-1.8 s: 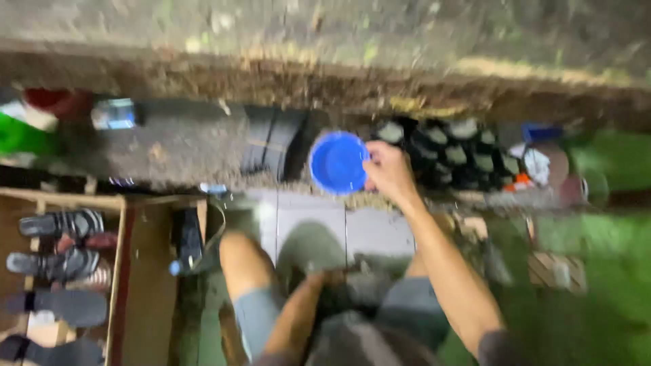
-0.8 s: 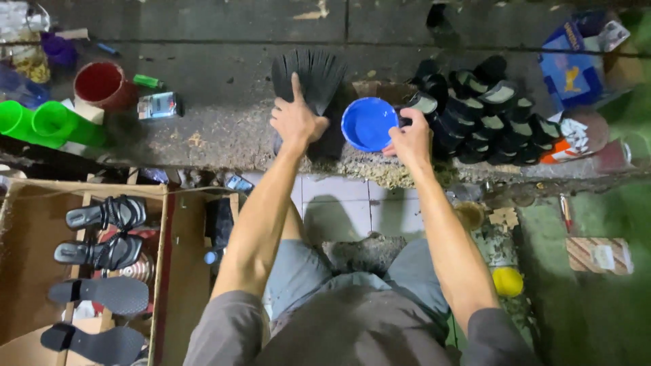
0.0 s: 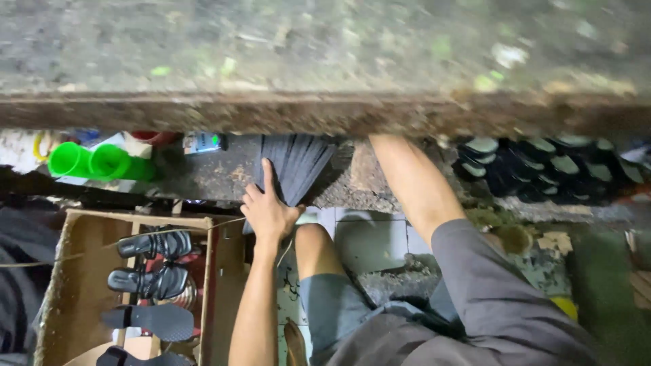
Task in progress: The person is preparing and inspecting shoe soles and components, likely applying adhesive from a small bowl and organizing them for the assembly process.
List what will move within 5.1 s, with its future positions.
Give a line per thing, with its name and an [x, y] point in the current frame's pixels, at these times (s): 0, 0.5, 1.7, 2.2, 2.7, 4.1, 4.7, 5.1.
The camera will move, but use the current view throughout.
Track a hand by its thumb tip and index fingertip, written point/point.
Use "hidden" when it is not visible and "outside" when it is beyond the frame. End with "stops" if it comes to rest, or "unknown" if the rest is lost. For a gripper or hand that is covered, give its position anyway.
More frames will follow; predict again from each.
bundle of black shoe soles: [290, 171] [290, 171] [313, 171] [306, 182] [299, 174] stops
left hand: [304, 210]/[263, 161] [316, 198]/[263, 155] [320, 179]/[292, 175] [311, 184]/[302, 189] [311, 178]/[301, 185] [344, 264]/[339, 247] [339, 256]/[358, 266] [339, 260]/[356, 265]
right hand: [375, 116]/[369, 109] [359, 157]/[354, 150] [340, 199]/[331, 190] [326, 214]/[323, 204] [318, 310]/[331, 319] [380, 278]/[369, 268] [360, 299]/[338, 276] [359, 295]/[342, 272]

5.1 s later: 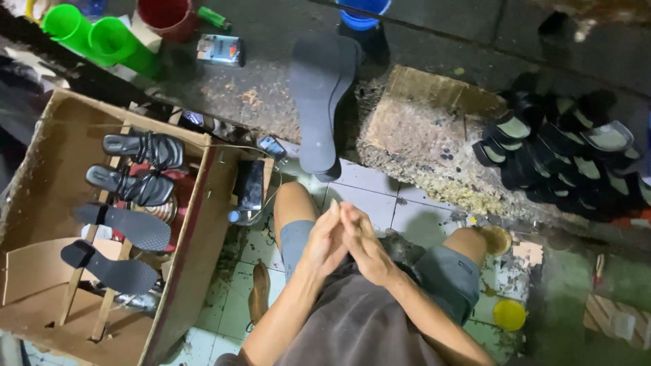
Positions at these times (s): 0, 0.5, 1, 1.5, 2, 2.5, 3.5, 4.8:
bundle of black shoe soles: [322, 102] [322, 102] [322, 102] [322, 102] [326, 92] [331, 113] [369, 190] [235, 225]
left hand: [338, 202]/[353, 210] [326, 221]/[335, 204] [305, 206]/[318, 210] [306, 200]/[312, 236] [306, 204]/[320, 222] [321, 177]/[348, 181] [378, 210]/[362, 179] [244, 237]/[226, 222]
right hand: [350, 239]/[338, 214] [354, 262]/[326, 217] [327, 266]/[308, 214] [320, 262]/[313, 263] [296, 150]/[329, 102] [322, 174]/[347, 111] [391, 200]/[393, 203] [240, 173]/[246, 146]

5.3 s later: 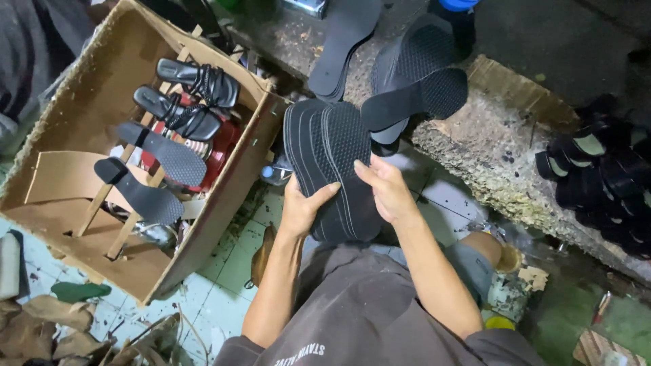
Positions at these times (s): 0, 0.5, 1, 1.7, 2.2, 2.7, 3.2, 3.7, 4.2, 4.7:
bundle of black shoe soles: [331, 168] [331, 173] [353, 174] [273, 176] [466, 131] [413, 64] [407, 78] [412, 65] [405, 72] [416, 137]
stack of black shoe soles: hidden [511, 95] [490, 134] [490, 134] [498, 125] [506, 115] [490, 120] [485, 115] [491, 126] [491, 126]
left hand: [337, 185]/[322, 168] [325, 190]/[330, 153] [348, 177]/[343, 173] [254, 181]/[299, 172] [394, 165]/[399, 142] [400, 115]/[404, 97] [426, 196]/[427, 184] [419, 112]/[387, 58] [401, 113]/[375, 60] [386, 152]/[391, 143]
right hand: [358, 162]/[356, 151] [494, 127]/[503, 126] [371, 166]/[362, 152] [336, 33]/[366, 24] [461, 130]/[504, 118] [491, 167]/[494, 156] [486, 121]/[519, 111] [469, 120]/[497, 105] [416, 146]/[416, 136] [411, 155]/[404, 149]

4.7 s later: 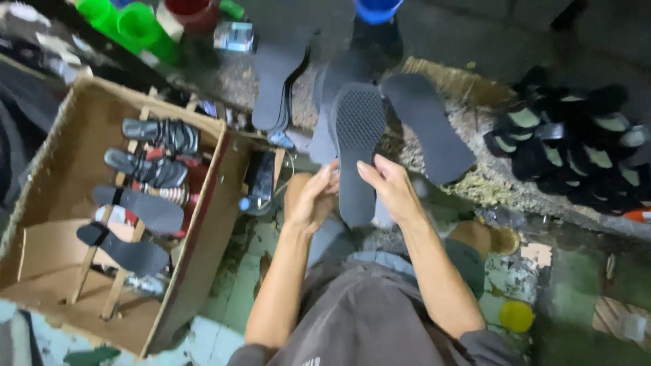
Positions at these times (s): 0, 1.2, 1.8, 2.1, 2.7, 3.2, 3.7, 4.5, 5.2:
bundle of black shoe soles: [356, 147] [313, 176] [249, 201] [258, 188] [294, 182] [321, 177] [281, 135] [339, 103] [356, 175]
left hand: [333, 167]/[342, 157] [326, 193]/[302, 170] [250, 222]/[268, 191] [277, 204]/[271, 188] [321, 186]/[321, 178] [327, 194]/[307, 169] [292, 128]/[269, 109] [306, 108]/[287, 85] [357, 184]/[355, 176]
right hand: [353, 165]/[350, 160] [338, 174]/[330, 168] [285, 76]/[305, 91] [273, 184]/[267, 171] [384, 151]/[387, 138] [342, 178]/[334, 167] [335, 188]/[323, 171] [346, 154]/[347, 160] [372, 208]/[382, 195]

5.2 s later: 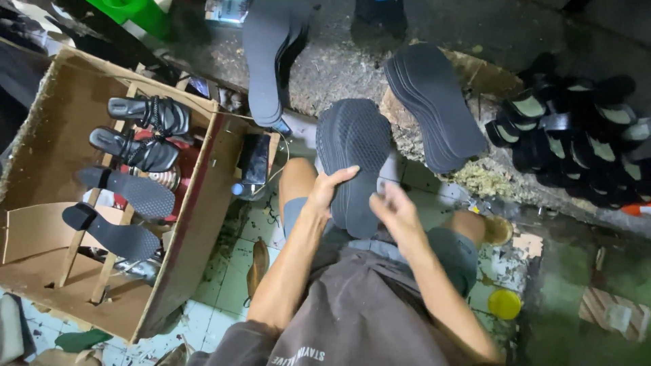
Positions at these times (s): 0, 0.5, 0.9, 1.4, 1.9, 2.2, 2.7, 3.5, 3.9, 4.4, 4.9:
bundle of black shoe soles: [353, 163] [348, 168] [347, 167] [333, 166] [337, 158] [331, 165] [247, 179] [371, 91] hidden hidden hidden
stack of black shoe soles: [435, 106] [435, 106] [435, 106] [435, 106] [435, 106] [435, 106] [435, 106] [435, 106] [435, 106] [430, 93] [413, 71]
left hand: [355, 171]/[352, 163] [353, 177]/[344, 168] [354, 184]/[344, 171] [329, 187]/[352, 163] [340, 182]/[339, 164] [330, 179]/[325, 160] [255, 203]/[257, 187] [346, 159]/[323, 138] [396, 167]/[384, 161] [421, 138]/[411, 147] [392, 99]/[356, 81]
right hand: [369, 197]/[379, 184] [373, 172]/[368, 169] [375, 168]/[372, 169] [441, 101]/[453, 74] [364, 153]/[393, 139] [368, 160]/[366, 146] [287, 63]/[297, 58] [374, 131]/[385, 134] [442, 81]/[448, 77] [421, 104]/[445, 111] [404, 105]/[452, 52]

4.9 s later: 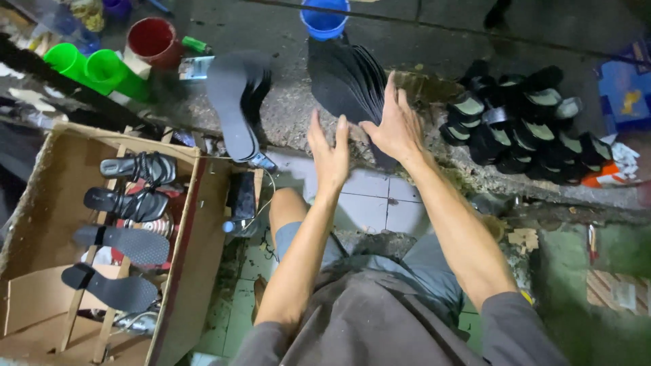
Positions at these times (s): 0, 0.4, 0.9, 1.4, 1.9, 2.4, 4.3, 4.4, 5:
small blue plastic bowl: [324, 15] [324, 15] [324, 15] [324, 15] [324, 15] [324, 15] hidden hidden [384, 96]
stack of black shoe soles: [237, 102] [237, 102] [240, 98] [247, 89] [245, 90] [234, 99] stops
stack of black shoe soles: [356, 94] [346, 109] [305, 85] [276, 91] [269, 98] [286, 92] [275, 91] stops
black heel block: hidden hidden hidden hidden hidden hidden [331, 185] [324, 217] [309, 210]
left hand: [345, 119]/[315, 110] [362, 103]/[363, 84] [244, 125]/[210, 129] [263, 122]/[233, 84] [265, 129]/[233, 95] [300, 140]/[270, 98] [327, 171]/[332, 166] [321, 202]/[329, 199] [321, 225]/[308, 199]
right hand: [361, 123]/[392, 74] [362, 137]/[377, 101] [305, 100]/[321, 101] [273, 96]/[292, 112] [279, 124]/[301, 119] [372, 246]/[367, 243] [343, 65]/[344, 75] [341, 47]/[342, 56] [401, 103]/[395, 106]

